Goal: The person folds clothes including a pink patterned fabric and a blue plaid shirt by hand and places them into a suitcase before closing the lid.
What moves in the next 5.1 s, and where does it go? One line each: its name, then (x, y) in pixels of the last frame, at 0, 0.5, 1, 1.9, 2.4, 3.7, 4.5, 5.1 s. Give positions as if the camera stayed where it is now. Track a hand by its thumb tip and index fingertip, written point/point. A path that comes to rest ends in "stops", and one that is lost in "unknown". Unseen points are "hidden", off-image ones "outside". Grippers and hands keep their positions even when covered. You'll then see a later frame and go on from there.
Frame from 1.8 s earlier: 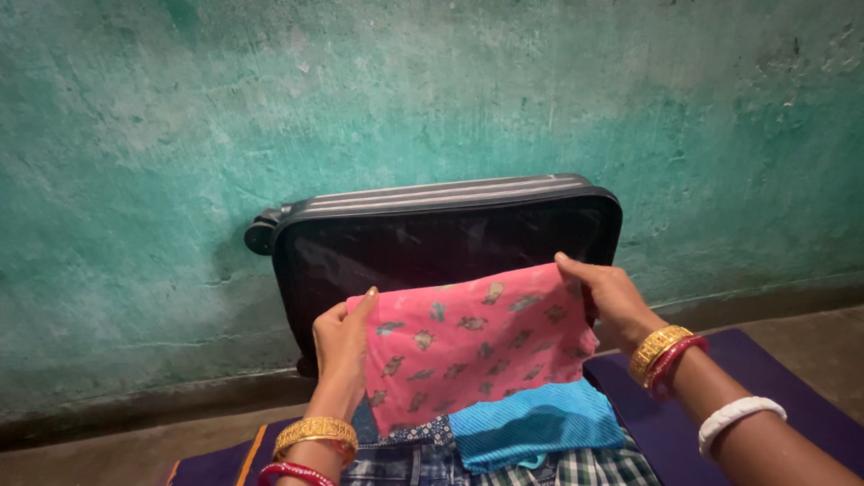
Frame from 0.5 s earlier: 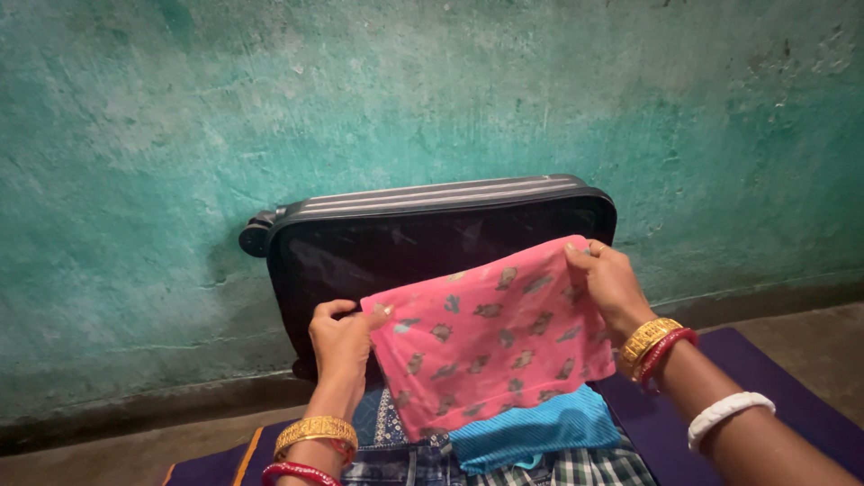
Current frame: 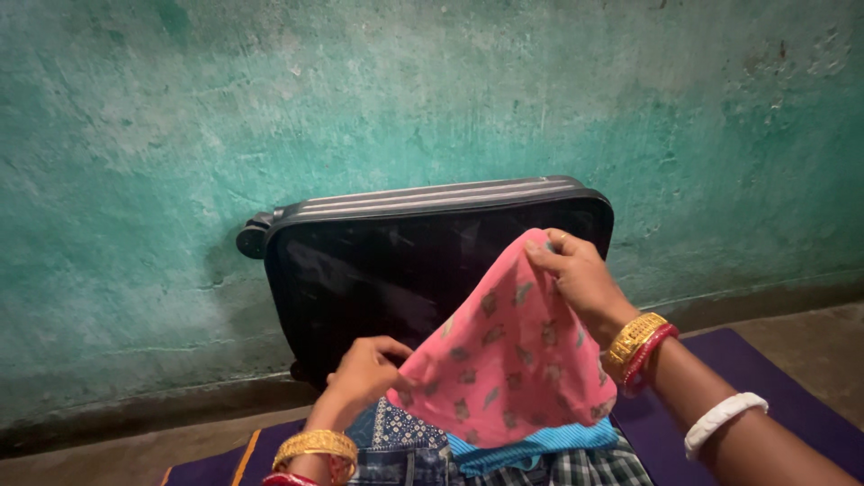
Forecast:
pink patterned fabric: (510, 356) (517, 376) (511, 384) (489, 387) (469, 367) (480, 362) (494, 349) (461, 369)
left hand: (403, 393)/(404, 364) (463, 353)/(469, 357) (514, 370)/(517, 373) (437, 299)/(471, 314) (391, 292)/(427, 297) (422, 308)/(420, 310) (436, 354)/(426, 339) (398, 341)/(402, 351)
right hand: (532, 246)/(529, 258) (506, 256)/(509, 269) (503, 266)/(501, 275) (536, 317)/(518, 358) (518, 306)/(502, 337) (513, 309)/(504, 318) (514, 312)/(521, 315) (488, 318)/(496, 326)

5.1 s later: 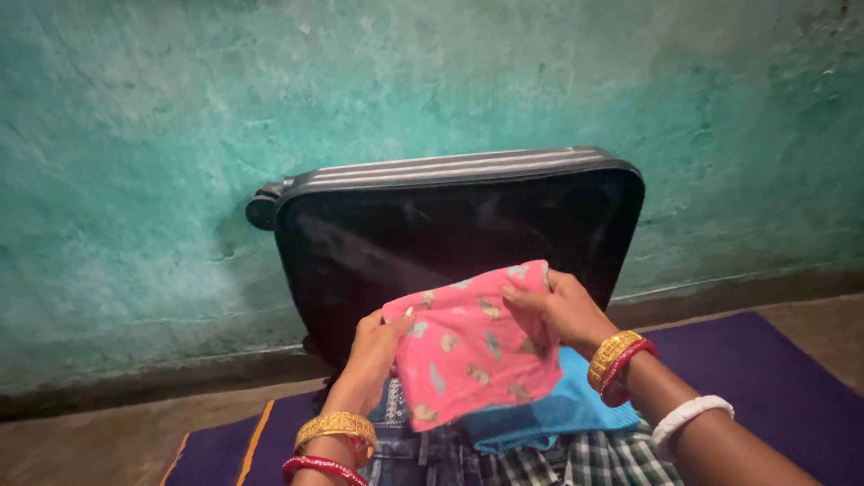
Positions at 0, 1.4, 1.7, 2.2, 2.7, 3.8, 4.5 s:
pink patterned fabric: (475, 344) outside outside (451, 464) stops
blue plaid shirt: hidden hidden hidden hidden hidden (689, 459) outside
left hand: (410, 314)/(414, 325) (354, 446)/(347, 398) (420, 439)/(407, 397) (413, 445)/(401, 398) (413, 444)/(401, 392) (529, 437)/(490, 377) (696, 453)/(678, 407)
right hand: (505, 293)/(512, 302) (479, 466)/(483, 467) (461, 388)/(469, 382) (406, 442)/(412, 396) (404, 438)/(410, 391) (524, 409)/(541, 369) (735, 478)/(763, 451)

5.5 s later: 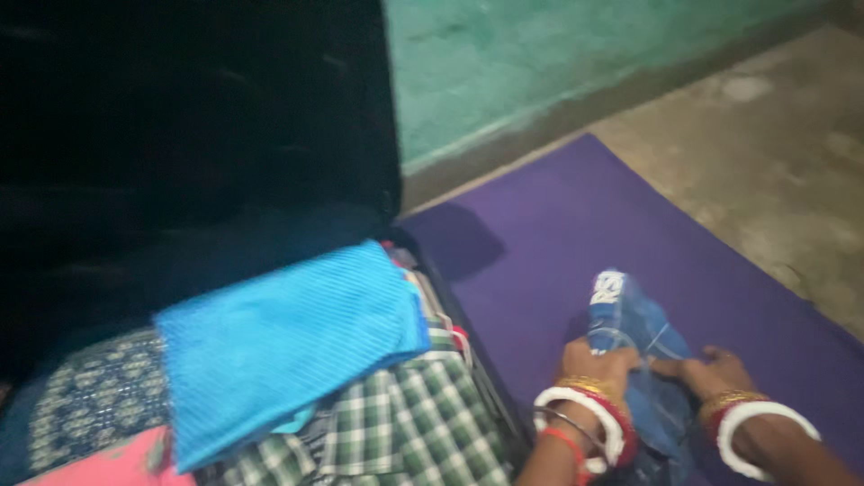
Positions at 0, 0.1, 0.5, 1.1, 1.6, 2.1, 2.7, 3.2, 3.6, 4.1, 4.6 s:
blue plaid shirt: (645, 371) (638, 336) (471, 303) hidden hidden hidden hidden hidden hidden hidden hidden
left hand: (634, 355)/(622, 355) (637, 334)/(606, 323) (480, 259)/(452, 235) outside/(68, 333) outside outside outside outside outside outside (49, 374)/(99, 337)
right hand: (657, 362)/(705, 353) (664, 334)/(691, 330) (558, 248)/(526, 270) (71, 131)/(123, 185) outside outside outside outside/(11, 300) (102, 318)/(202, 317) outside outside

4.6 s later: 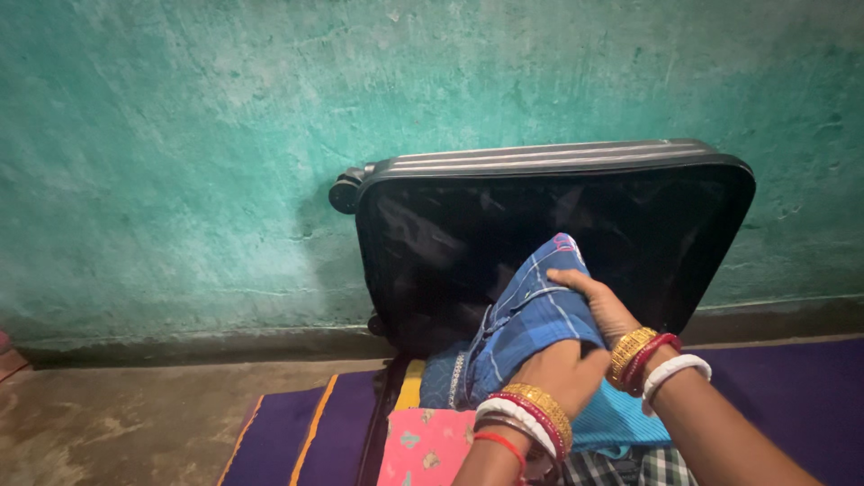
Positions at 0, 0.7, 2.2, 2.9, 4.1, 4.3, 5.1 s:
blue plaid shirt: (533, 327) (538, 299) (508, 352) (485, 346) (511, 337) (508, 340) (508, 345)
left hand: (603, 353)/(585, 347) (575, 336)/(556, 335) (486, 295)/(473, 293) (447, 286)/(465, 298) (488, 288)/(498, 308) (471, 283)/(497, 300) (482, 276)/(503, 289)
right hand: (552, 267)/(534, 290) (563, 260)/(550, 278) (490, 300)/(505, 277) (471, 376)/(489, 297) (516, 251)/(491, 281) (500, 271)/(479, 281) (510, 292)/(519, 260)

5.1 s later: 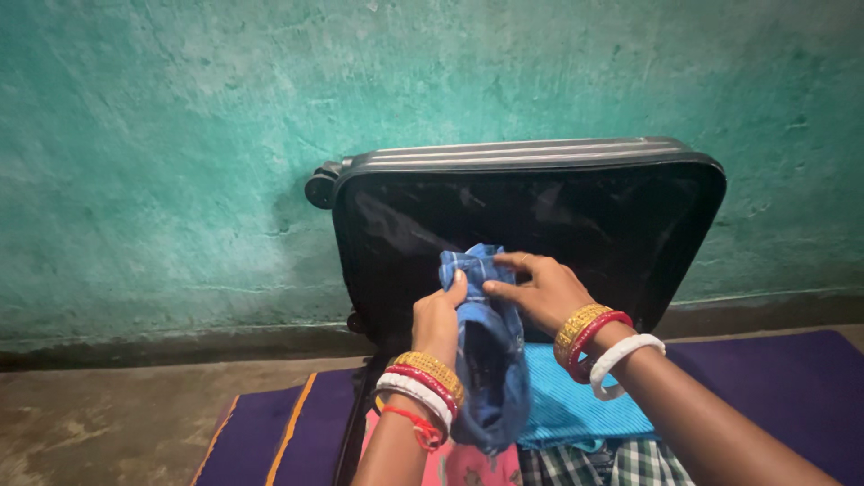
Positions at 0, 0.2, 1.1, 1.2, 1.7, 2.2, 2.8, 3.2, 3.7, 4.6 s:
blue plaid shirt: (486, 340) (487, 341) (522, 333) (522, 337) (529, 332) (524, 324) (517, 327) (517, 342) (526, 319) (504, 334)
left hand: (460, 270)/(481, 283) (460, 270)/(481, 289) (473, 316)/(462, 300) (465, 323)/(457, 311) (453, 346)/(448, 333) (440, 317)/(439, 310) (431, 299)/(435, 304) (425, 296)/(425, 297) (431, 288)/(468, 308) (472, 286)/(478, 291)
right hand: (488, 287)/(498, 254) (483, 304)/(496, 232) (540, 258)/(532, 259) (542, 259)/(533, 259) (558, 253)/(548, 253) (562, 248)/(550, 265) (560, 254)/(550, 260) (537, 293)/(546, 310) (558, 258)/(538, 274) (514, 259)/(539, 251)

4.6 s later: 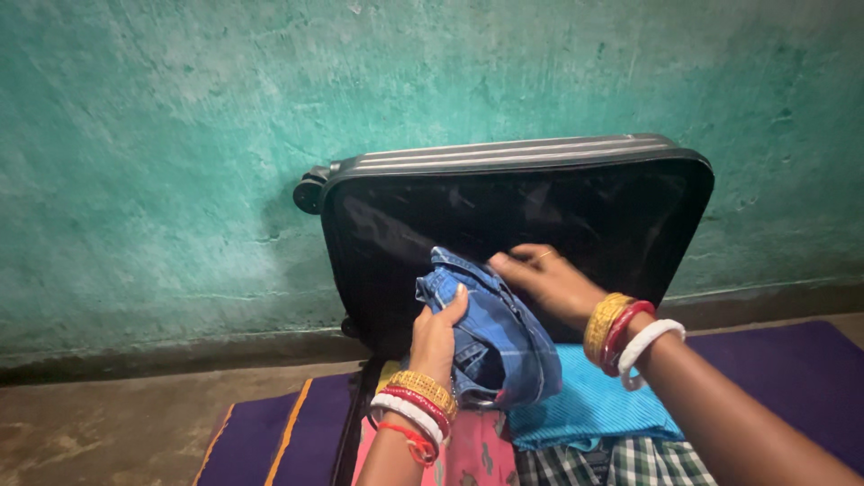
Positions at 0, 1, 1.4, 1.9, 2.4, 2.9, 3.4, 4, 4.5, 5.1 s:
blue plaid shirt: (493, 335) (484, 317) (480, 302) (440, 279) (449, 299) (474, 303) (503, 302) (490, 326) (504, 331) (511, 329)
left hand: (459, 288)/(467, 292) (459, 304)/(465, 309) (468, 296)/(464, 283) (432, 287)/(439, 282) (446, 259)/(455, 265) (425, 253)/(451, 260) (419, 249)/(445, 263) (409, 278)/(418, 270) (433, 283)/(437, 287) (449, 297)/(448, 305)
right hand: (500, 260)/(526, 251) (498, 266)/(482, 278) (497, 247)/(482, 245) (456, 250)/(461, 229) (459, 229)/(438, 247) (511, 242)/(494, 264) (549, 266)/(533, 289) (539, 266)/(543, 263) (577, 258)/(565, 281) (552, 256)/(548, 268)

